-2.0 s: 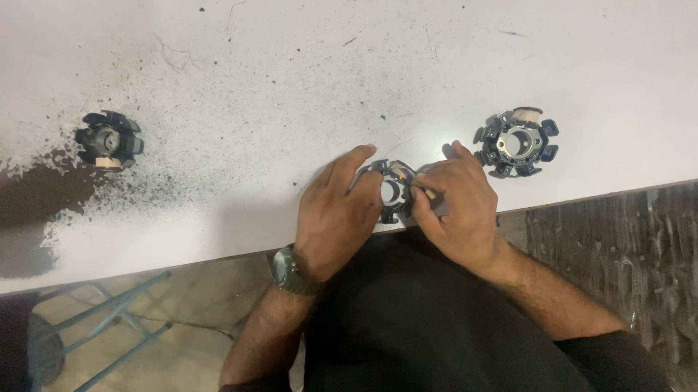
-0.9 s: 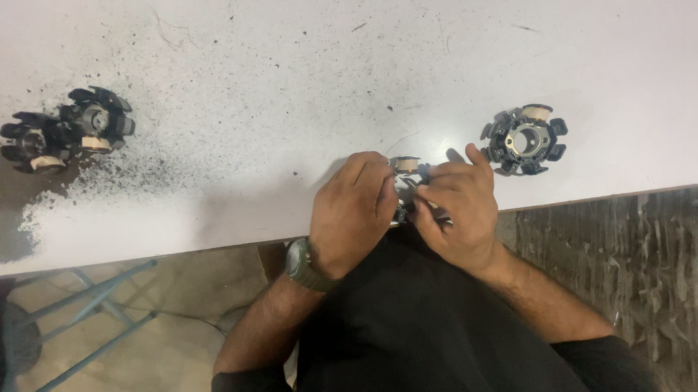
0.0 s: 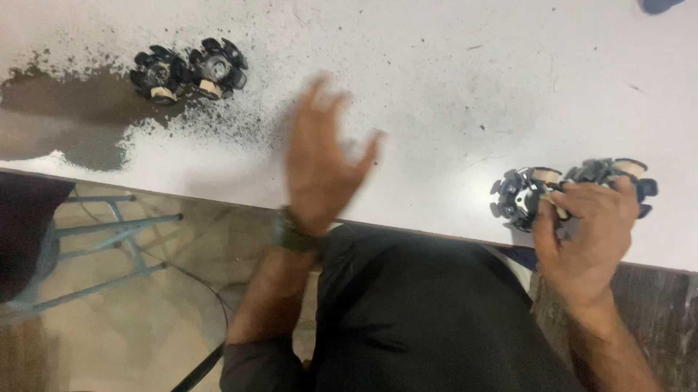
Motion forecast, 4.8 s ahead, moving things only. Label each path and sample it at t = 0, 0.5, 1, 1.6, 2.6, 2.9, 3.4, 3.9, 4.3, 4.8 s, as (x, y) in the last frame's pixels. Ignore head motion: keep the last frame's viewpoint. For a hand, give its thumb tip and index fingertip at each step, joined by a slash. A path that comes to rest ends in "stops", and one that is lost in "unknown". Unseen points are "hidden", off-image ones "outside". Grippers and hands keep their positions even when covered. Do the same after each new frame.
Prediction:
black stator with beige coil: (526, 199) (580, 189) (606, 181) stops
black stator with beige coil: (217, 69) (334, 122) (451, 189) (441, 188) (443, 192) (446, 191) (443, 191) (449, 198) (450, 200) (466, 206)
dull black stator with beige coil: (613, 185) outside stops
small blade with yellowish handle: (554, 204) (609, 191) (553, 224) (480, 204) (470, 192) (490, 197) (485, 197) (474, 209) (470, 205) hidden
left hand: (374, 137)/(342, 96) (350, 158)/(312, 63) (476, 227)/(477, 178) (446, 194)/(446, 185) (449, 188)/(442, 183) (439, 181)/(441, 165) (432, 182)/(438, 176) (441, 179)/(442, 172) (435, 193)/(433, 184) (448, 213)/(448, 202)
right hand: (545, 203)/(556, 202) (607, 200)/(617, 197) (540, 224)/(561, 220) (470, 205)/(479, 193) (469, 203)/(472, 194) (479, 196)/(487, 187) (477, 195)/(485, 185) (464, 205)/(472, 197) (463, 206)/(471, 200) (473, 206)/(480, 201)

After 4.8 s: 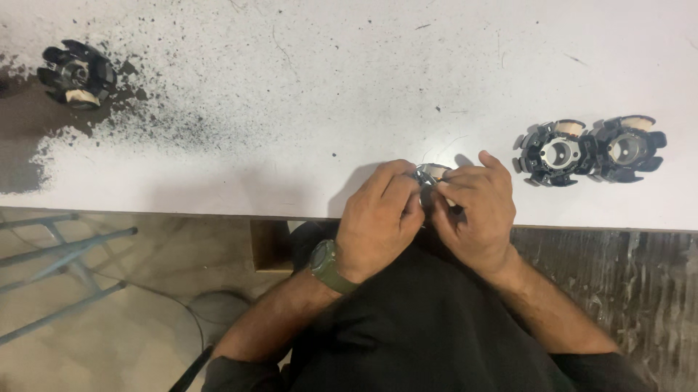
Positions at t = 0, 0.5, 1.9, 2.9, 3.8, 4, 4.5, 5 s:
black stator with beige coil: (429, 191) (449, 192) (550, 153) stops
black stator with beige coil: (75, 74) (75, 74) (416, 182) (417, 185) (414, 186) (421, 189) stops
small blade with yellowish handle: hidden hidden (468, 199) (448, 201) (450, 200) (464, 193) (460, 189) (459, 194)
left hand: (412, 200)/(411, 189) (385, 195)/(385, 191) (424, 196)/(421, 176) (424, 195)/(422, 186) (414, 186)/(408, 175) (412, 184)/(414, 159) (415, 190)/(418, 175) (408, 191)/(411, 177)
right hand: (436, 190)/(441, 185) (463, 188)/(467, 182) (466, 205)/(477, 197) (437, 200)/(445, 187) (441, 200)/(446, 187) (452, 190)/(463, 180) (447, 187)/(456, 177) (445, 191)/(455, 181)

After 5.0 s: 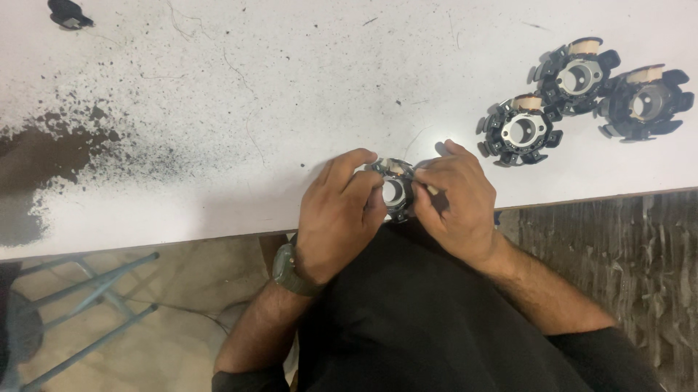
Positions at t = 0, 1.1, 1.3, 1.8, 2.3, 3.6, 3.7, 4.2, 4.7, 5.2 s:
black stator with beige coil: (389, 191) (393, 193) (393, 193) (396, 186) (545, 133) hidden hidden hidden hidden hidden
small blade with yellowish handle: (429, 187) (417, 198) (419, 203) (436, 203) outside (544, 7) outside (162, 252) (468, 115) (492, 138)
small black coil bobbin: hidden hidden hidden hidden hidden outside outside (95, 154) (233, 144) (356, 136)
small black coil bobbin: hidden hidden hidden hidden hidden outside outside outside (132, 102) (332, 106)
left hand: (377, 192)/(375, 178) (377, 186)/(374, 177) (377, 189)/(372, 181) (404, 208)/(370, 163) (550, 169)/(566, 75) (344, 275)/(328, 238) (284, 262)/(266, 237) outside (341, 101)/(324, 58) (345, 145)/(323, 144)
right hand: (416, 186)/(421, 175) (410, 196)/(412, 187) (408, 198)/(410, 190) (431, 194)/(438, 188) (692, 159)/outside (555, 72)/(576, 35) (508, 56)/(522, 19) (198, 291)/(171, 259) (473, 147)/(463, 135) (495, 152)/(506, 130)

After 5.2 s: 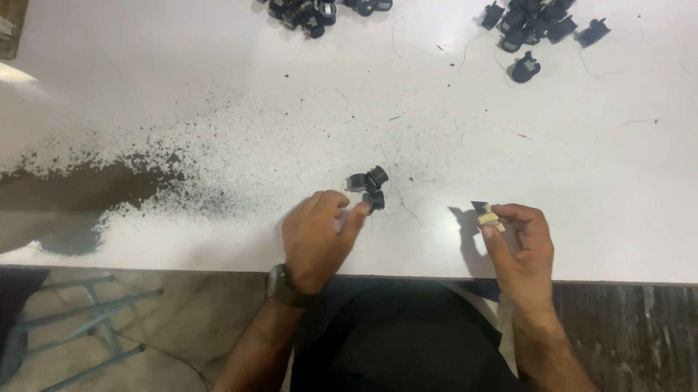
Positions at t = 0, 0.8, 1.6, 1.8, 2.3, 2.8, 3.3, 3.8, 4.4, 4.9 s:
small blade with yellowish handle: (486, 217) (415, 221) (425, 229) (427, 230) (428, 229) (443, 236) (428, 229) (432, 256) (420, 262) (422, 265)
small black coil bobbin: (374, 200) (399, 239) (406, 241) (406, 242) stops
left hand: (364, 206)/(346, 203) (387, 262)/(383, 245) (400, 261)/(387, 237) (398, 256)/(389, 252) (396, 255)/(389, 255) (384, 281)/(375, 260) (396, 256)/(399, 246) (399, 262)/(395, 254) (401, 261)/(402, 254) (400, 255)/(397, 250)
right hand: (489, 228)/(498, 211) (399, 260)/(406, 229) (406, 261)/(416, 234) (405, 259)/(416, 234) (406, 258)/(418, 234) (425, 256)/(431, 240) (408, 260)/(418, 230) (421, 269)/(427, 257) (419, 270)/(422, 262) (420, 272)/(422, 267)

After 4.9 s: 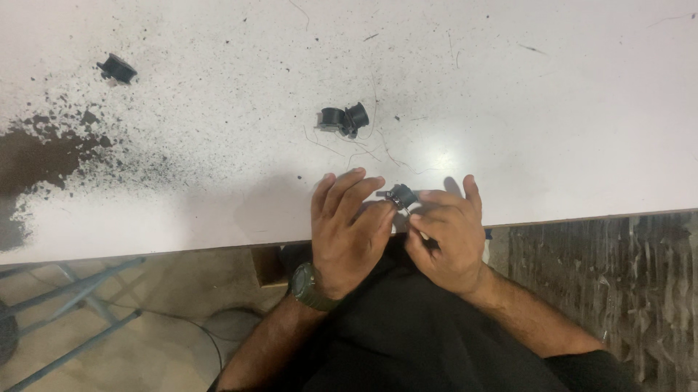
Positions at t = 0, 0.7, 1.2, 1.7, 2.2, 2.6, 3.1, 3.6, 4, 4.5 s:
small blade with yellowish handle: (416, 219) (409, 218) (424, 178) (426, 182) (422, 184) (424, 184) (426, 233) (502, 174) (459, 196) (411, 171)
small black coil bobbin: (401, 196) (400, 196) (402, 199) (402, 201) (401, 203) (402, 203) (411, 205) (542, 98) stops
small black coil bobbin: (330, 119) (330, 119) (330, 119) (330, 119) (330, 119) (330, 119) (330, 119) (330, 119) (362, 176) (389, 193)
left hand: (390, 211)/(386, 207) (383, 216)/(381, 209) (382, 213)/(381, 207) (389, 215)/(390, 212) (393, 219)/(392, 214) (385, 215)/(381, 208) (397, 223)/(389, 219) (347, 167)/(342, 129) (358, 186)/(357, 163) (372, 209)/(363, 170)
right hand: (413, 226)/(416, 222) (415, 225)/(413, 220) (401, 216)/(410, 187) (403, 218)/(413, 193) (403, 221)/(412, 195) (405, 222)/(414, 194) (418, 231)/(422, 224) (488, 184)/(494, 174) (454, 220)/(446, 207) (396, 214)/(402, 184)

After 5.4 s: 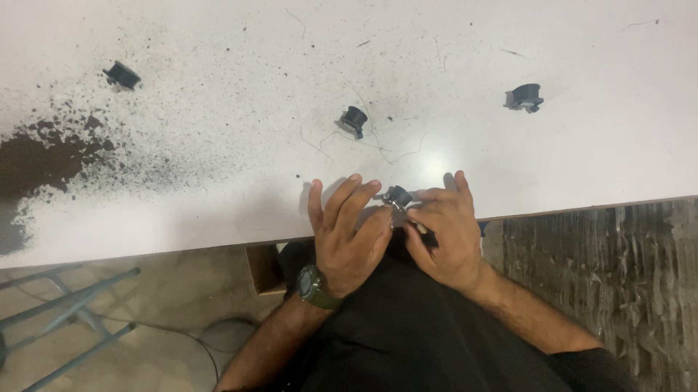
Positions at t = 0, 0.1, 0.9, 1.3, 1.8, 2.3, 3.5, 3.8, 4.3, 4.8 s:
small blade with yellowish handle: (411, 218) (412, 219) (412, 223) (405, 219) (422, 174) (418, 183) (413, 184) (424, 183) (412, 233) (414, 235)
left hand: (386, 216)/(386, 215) (386, 216)/(387, 214) (386, 211)/(383, 207) (382, 213)/(384, 209) (379, 200)/(379, 191) (388, 206)/(386, 202) (377, 213)/(375, 204) (379, 214)/(378, 200) (380, 216)/(379, 208) (385, 219)/(383, 213)
right hand: (411, 225)/(414, 213) (411, 224)/(413, 213) (409, 227)/(411, 221) (407, 224)/(404, 222) (404, 214)/(411, 184) (400, 218)/(406, 192) (400, 221)/(402, 194) (408, 219)/(408, 196) (405, 232)/(410, 224) (408, 234)/(409, 227)

